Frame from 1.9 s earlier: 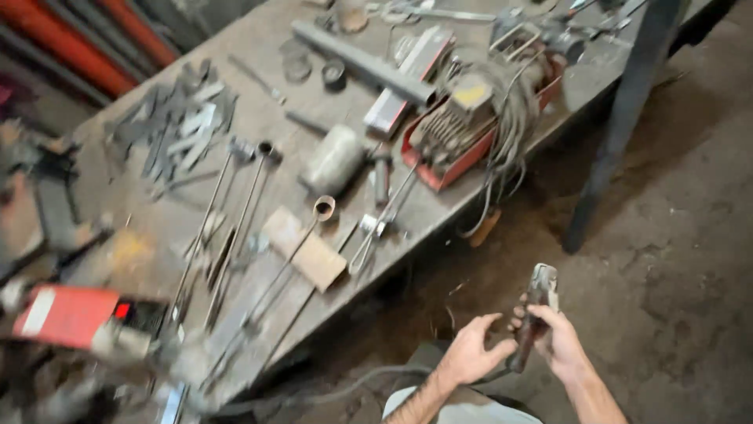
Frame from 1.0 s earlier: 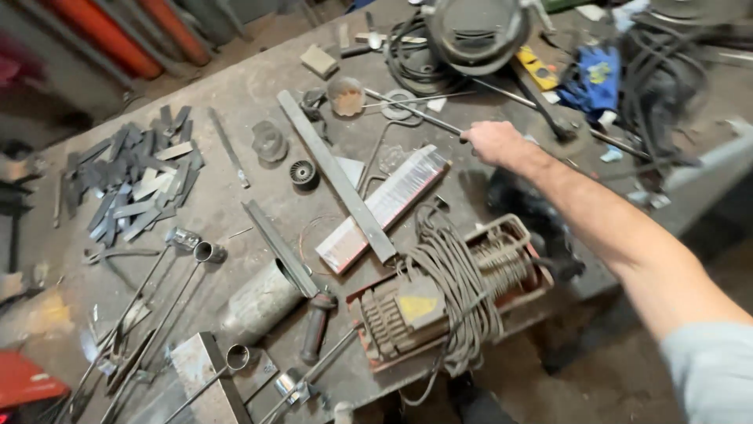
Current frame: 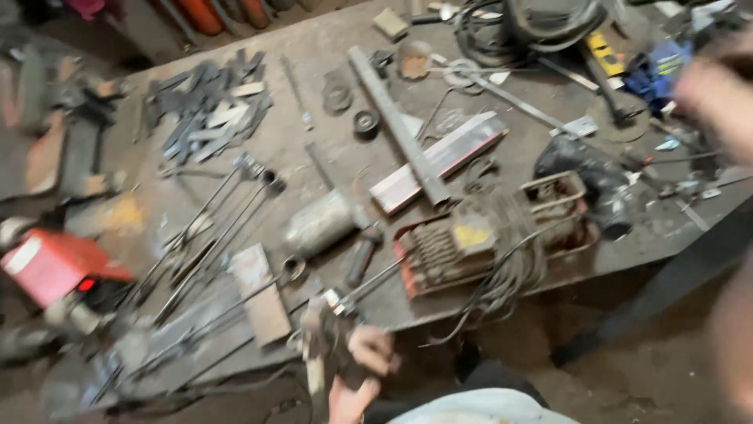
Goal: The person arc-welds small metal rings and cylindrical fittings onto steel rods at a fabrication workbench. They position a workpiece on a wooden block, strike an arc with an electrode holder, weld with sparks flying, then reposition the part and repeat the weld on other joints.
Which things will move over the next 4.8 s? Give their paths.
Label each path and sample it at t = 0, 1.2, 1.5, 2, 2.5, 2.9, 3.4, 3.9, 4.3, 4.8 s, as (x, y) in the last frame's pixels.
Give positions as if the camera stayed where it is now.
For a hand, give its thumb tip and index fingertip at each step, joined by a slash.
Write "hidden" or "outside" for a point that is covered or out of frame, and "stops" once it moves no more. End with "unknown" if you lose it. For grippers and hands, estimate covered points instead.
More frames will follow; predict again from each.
welding electrode holder: (322, 347) outside outside outside outside outside outside outside (309, 377) (296, 364)
welding electrode stick: hidden outside outside outside outside (47, 380) (295, 370) (300, 334) (297, 304) (289, 297)
left hand: (374, 423)/(386, 400) outside outside outside outside outside (75, 368)/(91, 371) (80, 351)/(85, 341) (98, 359)/(105, 348) (116, 345)/(121, 336)

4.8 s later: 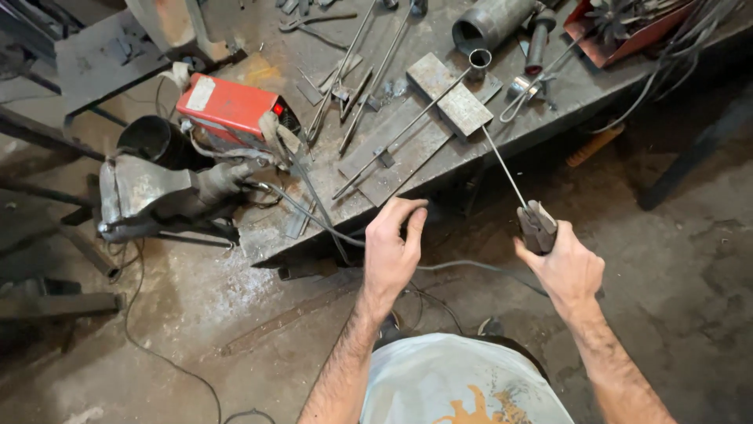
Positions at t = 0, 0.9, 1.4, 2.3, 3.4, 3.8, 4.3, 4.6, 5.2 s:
welding electrode holder: (538, 228) (533, 237) (540, 240) (541, 245) (541, 250) (540, 251) (565, 348) (538, 297) (518, 247)
welding electrode stick: (505, 168) (501, 176) (505, 179) (504, 180) (506, 183) (508, 185) (531, 241) (512, 197) (494, 159)
steel rod with cup fitting and loop handle: (406, 130) (406, 130) (406, 130) (406, 130) (406, 130) (406, 130) (406, 130) (398, 144) (394, 149)
left hand: (422, 211)/(421, 203) (462, 120)/(440, 93) (461, 128)/(437, 98) (458, 131)/(435, 96) (459, 133)/(435, 100) (458, 131)/(434, 99) (452, 129)/(429, 93) (400, 157)/(386, 139) (361, 192)/(356, 191)
right hand: (517, 242)/(554, 233) (520, 253)/(550, 228) (525, 253)/(555, 232) (531, 255)/(562, 223) (526, 260)/(558, 234) (526, 263)/(558, 235) (540, 347)/(585, 328) (511, 295)/(555, 275) (493, 252)/(533, 229)

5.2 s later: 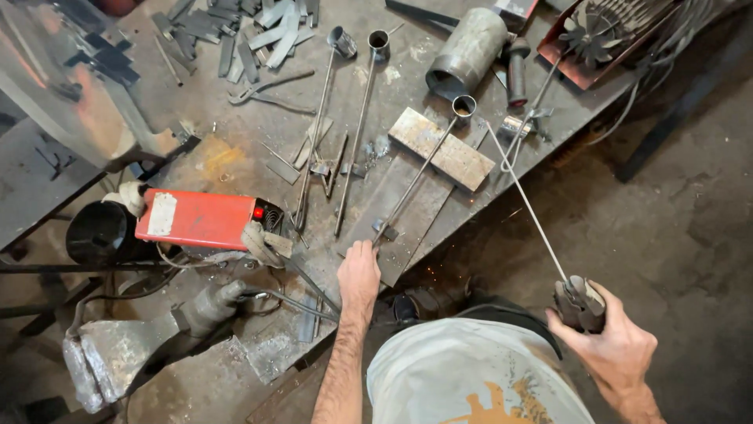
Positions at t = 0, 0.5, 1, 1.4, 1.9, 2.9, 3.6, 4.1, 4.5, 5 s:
welding electrode holder: (579, 305) (562, 281) (567, 277) (571, 278) (570, 274) (571, 273) (572, 271) (572, 280) (575, 274) (570, 270)
welding electrode stick: (527, 203) (503, 187) (508, 185) (510, 188) (507, 186) (509, 187) (511, 189) (513, 204) (512, 189) (507, 188)
right hand: (551, 312)/(592, 284) (540, 290)/(575, 257) (544, 286)/(578, 253) (549, 288)/(585, 253) stops

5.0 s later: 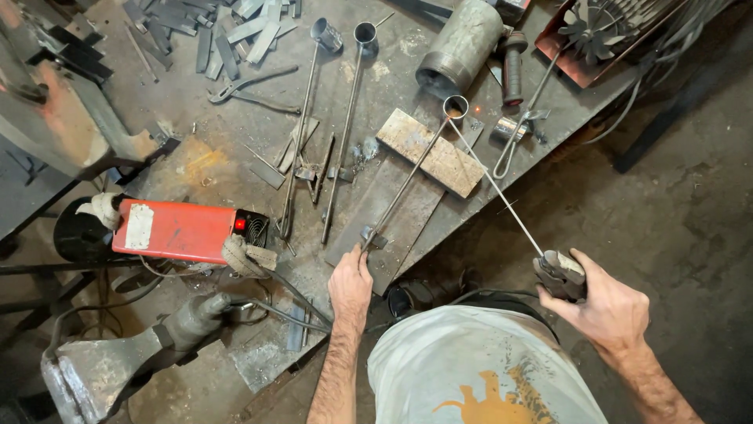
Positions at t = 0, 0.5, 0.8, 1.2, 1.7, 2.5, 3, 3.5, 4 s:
welding electrode holder: (561, 274) (563, 274) (562, 274) (561, 272) (570, 284) (592, 281) (599, 284) (601, 285) (605, 288)
welding electrode stick: (497, 188) (499, 190) (499, 190) (502, 192) (501, 198) (526, 183) (532, 187) (535, 187) (538, 189)
right hand: (542, 287)/(574, 251) (543, 282)/(577, 250) (542, 281)/(577, 250) (541, 282)/(575, 248) (545, 288)/(580, 254) (563, 289)/(604, 254) (567, 292)/(608, 258) (571, 294)/(613, 261) (574, 296)/(617, 262)

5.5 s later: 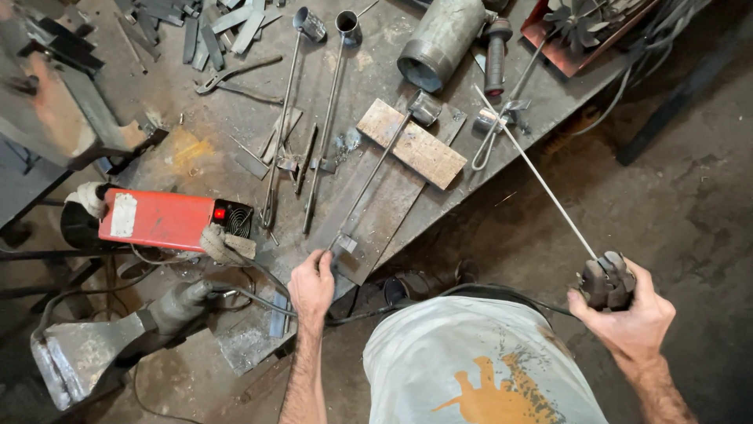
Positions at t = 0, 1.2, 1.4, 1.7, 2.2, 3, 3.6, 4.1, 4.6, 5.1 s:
welding electrode holder: (607, 283) (562, 261) (563, 263) (556, 265) (547, 262) (541, 260) stops
welding electrode stick: (535, 172) (477, 176) (479, 175) (467, 187) (457, 191) (454, 191) (455, 190) stops
steel rod with cup fitting and loop handle: (361, 194) (371, 206) (371, 210) (368, 215) (361, 221) stops
left hand: (326, 252)/(323, 252) (348, 260)/(350, 282) (350, 267)/(351, 291) (348, 274)/(349, 297) (340, 283)/(337, 279) stops
right hand: (573, 289)/(618, 261) (535, 275)/(565, 234) (536, 276)/(567, 235) (531, 281)/(558, 238) (527, 278)/(549, 233) (523, 278)/(546, 232) (521, 277)/(544, 230) stops

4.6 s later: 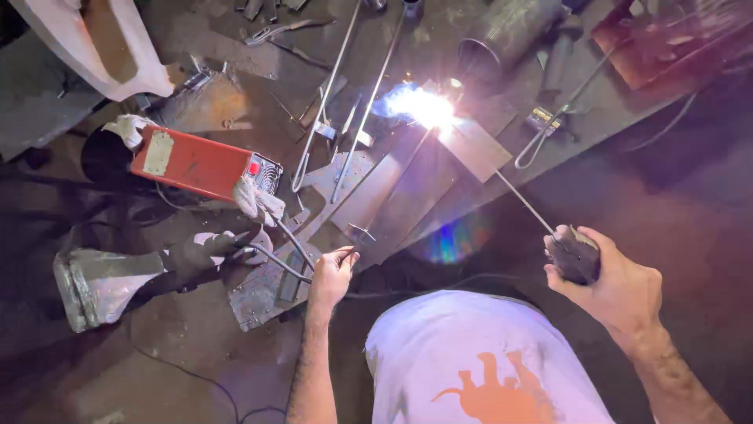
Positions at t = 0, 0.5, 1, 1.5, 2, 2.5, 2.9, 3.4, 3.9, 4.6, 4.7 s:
welding electrode holder: (573, 254) (572, 254) (577, 270) (574, 262) (575, 262) (587, 265) (592, 269) (591, 262) (588, 261) (575, 250) (571, 247)
welding electrode stick: (499, 175) (500, 176) (507, 201) (495, 182) (496, 182) (505, 179) (498, 184) (504, 181) (501, 179) (497, 170) (493, 168)
left hand: (355, 252)/(356, 251) (356, 253)/(355, 251) (355, 256)/(354, 250) (355, 256)/(351, 250) (354, 256)/(351, 252) (354, 258)/(352, 257) (365, 270)/(365, 267) (373, 269)/(371, 274) (358, 251)/(346, 255) (383, 237)/(371, 230) (420, 218)/(409, 206)
right hand: (550, 269)/(585, 229) (549, 269)/(584, 228) (554, 275)/(585, 236) (552, 276)/(584, 234) (554, 277)/(587, 234) (563, 277)/(597, 235) (565, 282)/(597, 238) (565, 277)/(598, 232) (563, 275)/(596, 231) (551, 266)/(584, 222) (547, 264)/(580, 220)

